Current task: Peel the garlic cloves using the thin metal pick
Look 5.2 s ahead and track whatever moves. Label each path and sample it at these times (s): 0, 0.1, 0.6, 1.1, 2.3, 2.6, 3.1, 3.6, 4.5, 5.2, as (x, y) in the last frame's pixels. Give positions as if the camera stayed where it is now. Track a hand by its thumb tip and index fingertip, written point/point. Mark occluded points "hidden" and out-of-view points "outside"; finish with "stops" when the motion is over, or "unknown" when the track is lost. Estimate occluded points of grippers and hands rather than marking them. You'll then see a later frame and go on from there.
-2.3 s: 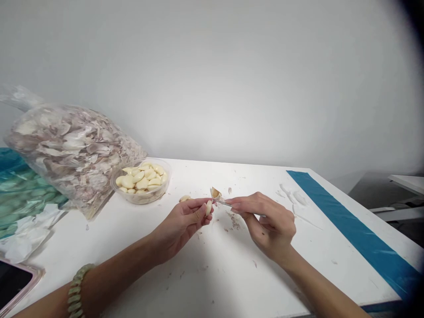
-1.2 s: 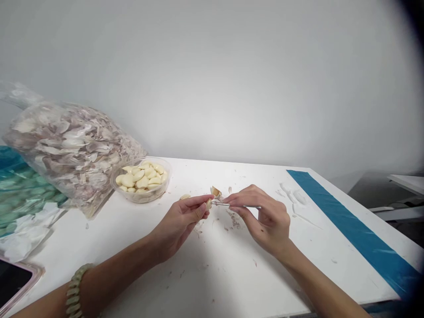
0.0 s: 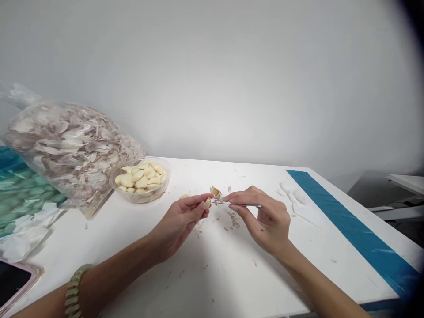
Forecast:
thin metal pick: (237, 204) (236, 204) (236, 207) (238, 201) (234, 206) (232, 201) (234, 207) (233, 211) (223, 220) (224, 219)
left hand: (208, 202)/(213, 196) (208, 201)/(213, 196) (208, 202)/(213, 196) (209, 203)/(211, 200) (212, 205)/(211, 202) (211, 206)/(211, 205) (210, 210)/(210, 205) (212, 210)/(213, 207) (212, 205)/(208, 199) (211, 206)/(215, 205)
right hand: (235, 205)/(230, 205) (234, 205)/(230, 205) (237, 206)/(230, 211) (236, 204)/(231, 199) (231, 209)/(223, 203) (229, 203)/(222, 199) (227, 207)/(223, 207) (231, 209)/(226, 212) (230, 220)/(216, 220) (234, 220)/(218, 220)

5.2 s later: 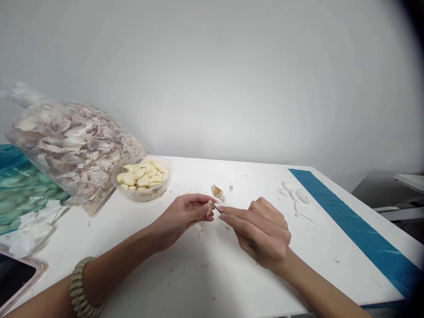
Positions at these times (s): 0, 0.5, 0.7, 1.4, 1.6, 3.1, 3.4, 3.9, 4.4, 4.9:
pale garlic clove: (210, 207) (207, 201) (205, 200) (200, 194) (198, 192) (210, 204) (210, 205) (211, 205) (212, 204) (203, 195)
thin metal pick: (225, 217) (222, 220) (219, 221) (216, 224) (216, 225) (236, 210) (236, 208) (240, 204) (241, 199) (237, 202)
left hand: (212, 205)/(217, 204) (208, 198)/(213, 200) (206, 196)/(212, 196) (201, 190)/(206, 188) (198, 189)/(202, 186) (211, 202)/(213, 199) (213, 204)/(214, 199) (214, 206)/(215, 199) (214, 202)/(215, 198) (204, 192)/(206, 189)
right hand: (235, 219)/(220, 218) (232, 222)/(217, 223) (231, 226)/(216, 225) (227, 227)/(215, 228) (226, 228)/(215, 229) (227, 208)/(224, 205) (230, 208)/(226, 204) (232, 204)/(228, 201) (234, 199)/(231, 200) (230, 202)/(227, 203)

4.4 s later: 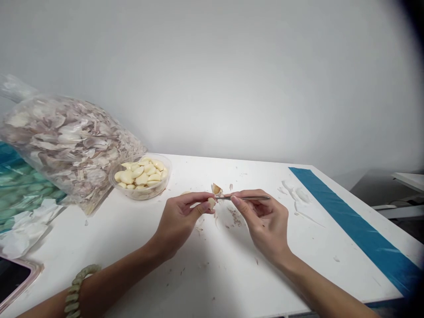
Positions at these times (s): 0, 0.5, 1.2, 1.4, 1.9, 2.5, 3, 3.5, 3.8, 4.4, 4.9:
pale garlic clove: (212, 203) (203, 194) (201, 192) (200, 192) (196, 189) (210, 205) (208, 201) (208, 201) (209, 202) (208, 204) (209, 208)
thin metal pick: (242, 198) (238, 201) (232, 208) (232, 208) (232, 203) (237, 198) (238, 200) (241, 202) (240, 205) (237, 203) (235, 200)
left hand: (214, 202)/(215, 197) (204, 191)/(207, 188) (201, 189)/(204, 187) (200, 189)/(203, 187) (196, 187)/(199, 183) (212, 202)/(214, 196) (211, 201)/(211, 193) (213, 201)/(213, 197) (213, 204)/(212, 198) (212, 207)/(214, 201) (210, 209)/(216, 206)
right hand: (235, 198)/(232, 199) (230, 201)/(228, 202) (226, 209)/(221, 210) (225, 208)/(220, 210) (225, 204)/(222, 205) (230, 199)/(226, 195) (228, 202)/(226, 201) (233, 203)/(230, 198) (231, 207)/(226, 200) (230, 207)/(225, 202) (228, 201)/(226, 203)

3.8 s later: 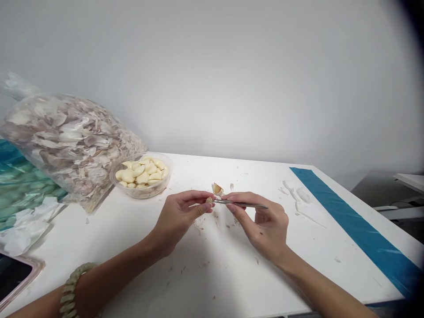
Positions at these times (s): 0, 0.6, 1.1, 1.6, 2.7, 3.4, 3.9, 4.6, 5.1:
pale garlic clove: (209, 201) (209, 204) (210, 207) (212, 206) (201, 192) (208, 203) (208, 205) stops
thin metal pick: (241, 204) (238, 203) (236, 199) (240, 196) (240, 195) (237, 206) (238, 208) (237, 205) (240, 199)
left hand: (213, 203)/(212, 197) (212, 206)/(214, 201) (211, 208)/(216, 205) (214, 209)/(215, 203) (205, 190)/(205, 188) (213, 204)/(211, 198) (212, 206)/(212, 202) (211, 210)/(214, 207) (213, 205)/(214, 200)
right hand: (232, 206)/(227, 200) (231, 206)/(226, 202) (229, 201)/(227, 203) (233, 197)/(232, 201) (233, 196)/(231, 196) (230, 209)/(225, 203) (230, 211)/(224, 204) (230, 208)/(226, 207) (232, 199)/(230, 200)

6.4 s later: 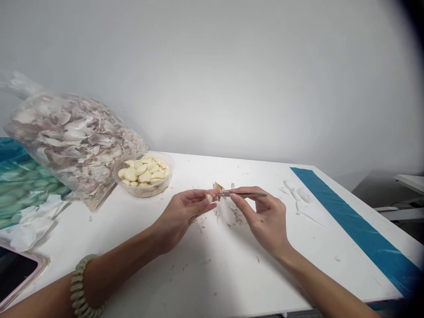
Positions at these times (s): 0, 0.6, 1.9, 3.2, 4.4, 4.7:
pale garlic clove: (209, 199) (212, 203) (211, 207) (215, 212) (211, 203) (212, 205)
thin metal pick: (241, 194) (241, 193) (240, 202) (241, 195) (242, 205) (243, 203)
left hand: (211, 198)/(217, 197) (216, 202)/(218, 201) (213, 210)/(212, 206) (218, 217)/(215, 214) (211, 198)/(216, 202) (215, 201)/(220, 205)
right hand: (233, 197)/(231, 193) (233, 195)/(231, 192) (232, 206)/(226, 204) (236, 194)/(238, 200) (235, 208)/(230, 206) (237, 208)/(231, 206)

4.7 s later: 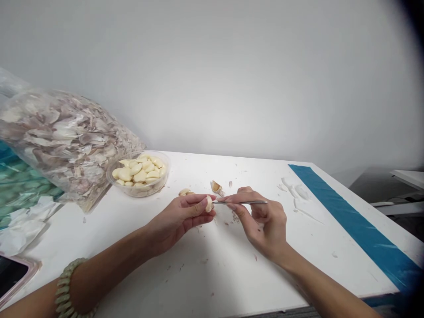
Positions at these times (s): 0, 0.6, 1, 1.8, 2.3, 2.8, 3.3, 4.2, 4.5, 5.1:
pale garlic clove: (209, 204) (209, 207) (210, 208) (206, 202) (205, 205) (207, 207) (208, 207) (213, 214) (214, 215) (205, 204)
thin metal pick: (240, 202) (249, 193) (249, 192) (236, 209) (237, 210) (234, 200) (236, 196) (248, 190) (252, 188) (238, 205)
left hand: (211, 200)/(217, 204) (213, 201)/(211, 215) (213, 202)/(216, 213) (206, 194)/(206, 205) (207, 197)/(206, 205) (208, 201)/(204, 209) (209, 201)/(207, 207) (216, 212)/(222, 213) (217, 214)/(222, 217) (208, 198)/(206, 206)
right hand: (233, 207)/(227, 205) (240, 194)/(235, 196) (241, 193)/(237, 192) (227, 211)/(222, 209) (228, 211)/(222, 210) (228, 204)/(224, 207) (229, 197)/(230, 204) (240, 192)/(238, 193) (245, 188)/(243, 188) (231, 208)/(226, 206)

